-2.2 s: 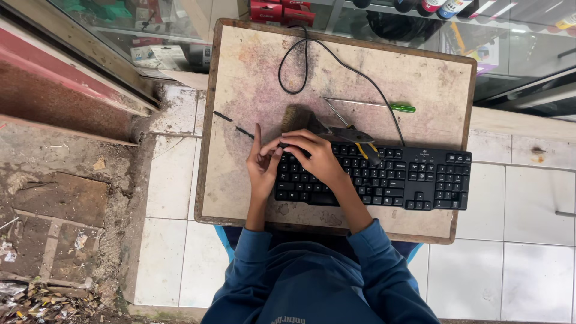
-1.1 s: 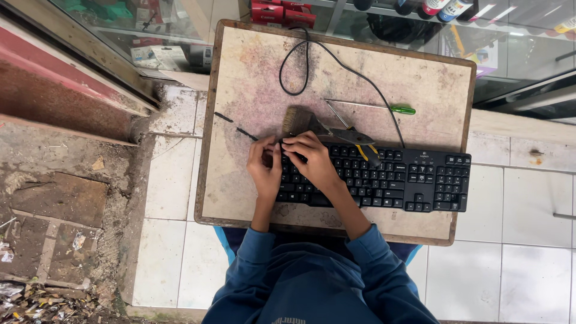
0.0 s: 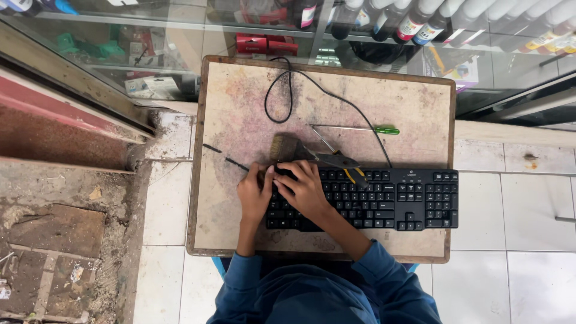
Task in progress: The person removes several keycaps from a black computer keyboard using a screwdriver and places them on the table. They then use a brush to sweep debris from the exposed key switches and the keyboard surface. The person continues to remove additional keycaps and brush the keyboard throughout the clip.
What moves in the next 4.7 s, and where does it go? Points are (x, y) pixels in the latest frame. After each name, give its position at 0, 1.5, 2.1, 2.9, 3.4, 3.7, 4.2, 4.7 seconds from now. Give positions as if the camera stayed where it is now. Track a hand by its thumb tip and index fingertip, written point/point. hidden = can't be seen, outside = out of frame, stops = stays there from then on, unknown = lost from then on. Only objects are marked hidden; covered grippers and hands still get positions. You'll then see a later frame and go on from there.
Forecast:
yellow and black screwdriver: (346, 169) (359, 166) (327, 216) (296, 228) stops
left hand: (274, 168)/(268, 174) (263, 173)/(267, 172) (265, 179)/(268, 170) (267, 194)/(266, 177) (266, 194)/(266, 177) (267, 193)/(277, 180) stops
right hand: (274, 180)/(276, 181) (352, 170)/(362, 155) (328, 230)/(330, 212) (299, 242)/(294, 223) (298, 238)/(295, 219) (295, 240)/(294, 223) (297, 240)/(296, 227) (300, 241)/(299, 225)

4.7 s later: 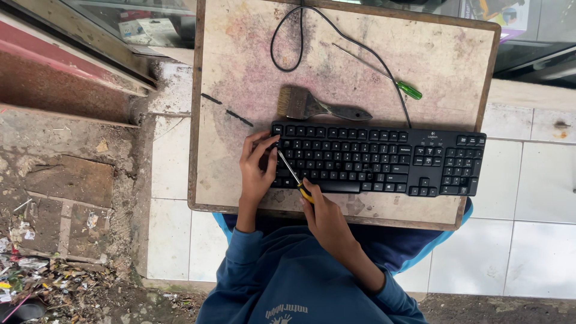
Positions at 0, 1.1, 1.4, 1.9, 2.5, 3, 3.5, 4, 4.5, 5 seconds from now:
yellow and black screwdriver: (301, 186) (297, 181) (297, 184) (299, 183) (309, 191) (395, 152) (403, 148) stops
dark-handled paintbrush: (312, 105) (312, 105) (312, 105) (312, 105) (312, 105) (312, 105) (312, 105) (322, 103) (326, 83) (328, 84)
black keycap: hidden hidden hidden hidden hidden (275, 145) (268, 145) (289, 133) (310, 120) (331, 108)
left hand: (271, 147)/(279, 136) (272, 147)/(279, 136) (275, 143)/(281, 135) (276, 144)/(280, 135) (280, 145)/(280, 137) (280, 147)/(276, 137) (271, 145)/(271, 142) (321, 115)/(326, 113) (335, 117)/(335, 116) (329, 111)/(332, 101)
right hand: (303, 201)/(302, 185) (300, 196)/(299, 176) (298, 197)/(298, 182) (301, 196)/(297, 180) (313, 206)/(308, 189) (392, 161)/(397, 153) (398, 158)/(400, 150) (397, 157)/(401, 149) stops

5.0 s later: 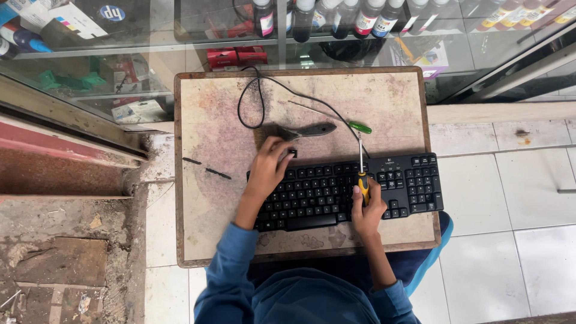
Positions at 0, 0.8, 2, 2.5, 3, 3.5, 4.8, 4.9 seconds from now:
yellow and black screwdriver: (363, 177) (310, 210) (297, 218) (309, 222) (306, 225) (293, 228) (297, 227) (299, 227)
black keycap: hidden hidden hidden (271, 165) (284, 156) stops
left hand: (292, 156)/(293, 147) (259, 193)/(257, 182) (268, 193)/(273, 185) (274, 166)/(277, 161) (272, 157)/(275, 150) (255, 197)/(258, 187) (269, 198)/(275, 192) (269, 199)/(275, 192)
right hand: (357, 188)/(362, 180) (308, 223)/(312, 209) (300, 230)/(298, 215) (313, 237)/(311, 223) (309, 240)/(306, 222) (297, 244)/(296, 225) (299, 242)/(297, 226) (301, 241)/(298, 226)

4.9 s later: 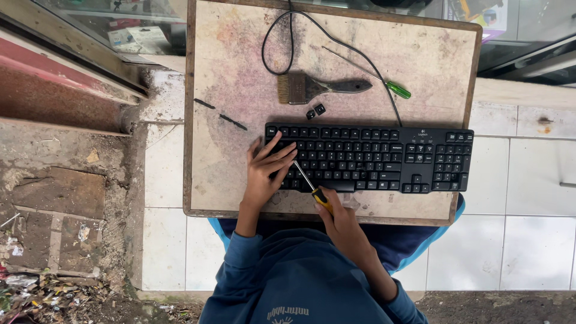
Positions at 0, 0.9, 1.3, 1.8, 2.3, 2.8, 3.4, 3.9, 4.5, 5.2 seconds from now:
yellow and black screwdriver: (317, 193) (350, 199) (349, 196) (350, 196) (350, 195) (347, 196) (357, 203) (360, 197) (367, 204) (364, 197)
left hand: (291, 159)/(299, 153) (292, 159)/(298, 154) (290, 157)/(298, 155) (306, 141)/(312, 137) (348, 114)/(348, 116) (335, 161)/(339, 159) (336, 158)/(339, 156) (331, 158)/(343, 158) (329, 159)/(348, 153) (348, 163)/(357, 156)
right hand: (318, 208)/(316, 191) (349, 214)/(349, 197) (347, 211)/(349, 193) (345, 210)/(349, 189) (345, 210)/(351, 188) (347, 206)/(348, 203) (355, 214)/(358, 209) (358, 209)/(360, 208) (365, 216)/(366, 211) (360, 209)/(365, 203)

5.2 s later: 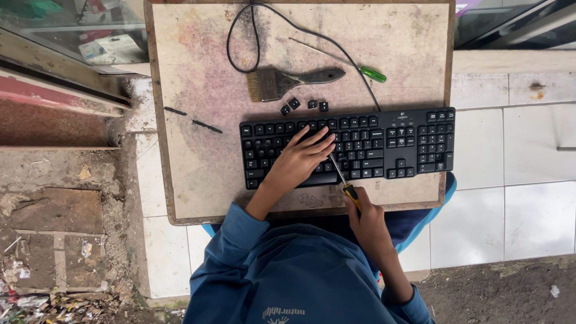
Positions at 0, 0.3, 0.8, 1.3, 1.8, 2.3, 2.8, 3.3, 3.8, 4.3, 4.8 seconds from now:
yellow and black screwdriver: (347, 188) (345, 187) (356, 190) (355, 189) (365, 187) (363, 185) (375, 187) (374, 186) stops
left hand: (327, 155)/(335, 147) (327, 156)/(335, 147) (339, 158)/(347, 143) (339, 156)/(347, 143) (338, 156)/(349, 141) (336, 157)/(357, 146) (343, 145)/(354, 146) (342, 150)/(350, 146) (351, 150)/(346, 148) (352, 150)/(336, 147) (346, 136)/(329, 137)
right hand: (344, 200)/(349, 193) (344, 198)/(347, 193) (352, 200)/(358, 195) (357, 199)/(359, 195) (359, 198)/(365, 194) (364, 194)/(358, 194) (375, 195)/(365, 195) (375, 193)/(364, 193) (371, 193)/(360, 192) stops

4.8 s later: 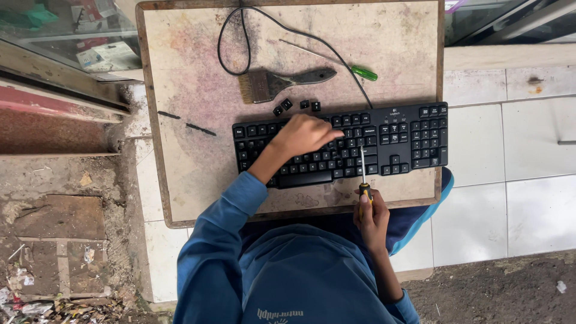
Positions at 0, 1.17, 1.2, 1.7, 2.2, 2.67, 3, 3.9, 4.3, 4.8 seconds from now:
yellow and black screwdriver: (364, 186) (337, 186) (337, 186) (331, 179) (330, 179) (330, 181) (327, 184) (324, 178) (325, 181) (314, 181)
left hand: (339, 136)/(322, 137) (301, 124)/(299, 123) (298, 117)/(296, 116) (310, 145)/(314, 136) (309, 142)/(312, 137) (308, 144)/(313, 140) (305, 137)/(312, 126) (300, 139)/(300, 138) (301, 138)/(293, 133) (253, 123)/(256, 124)
right hand: (365, 196)/(355, 193) (338, 198)/(341, 191) (338, 198)/(341, 191) (329, 191)/(333, 175) (335, 191)/(330, 180) (334, 193)/(334, 179) (326, 197)/(328, 180) (331, 187)/(325, 176) (329, 192)/(327, 180) (315, 195)/(315, 180)

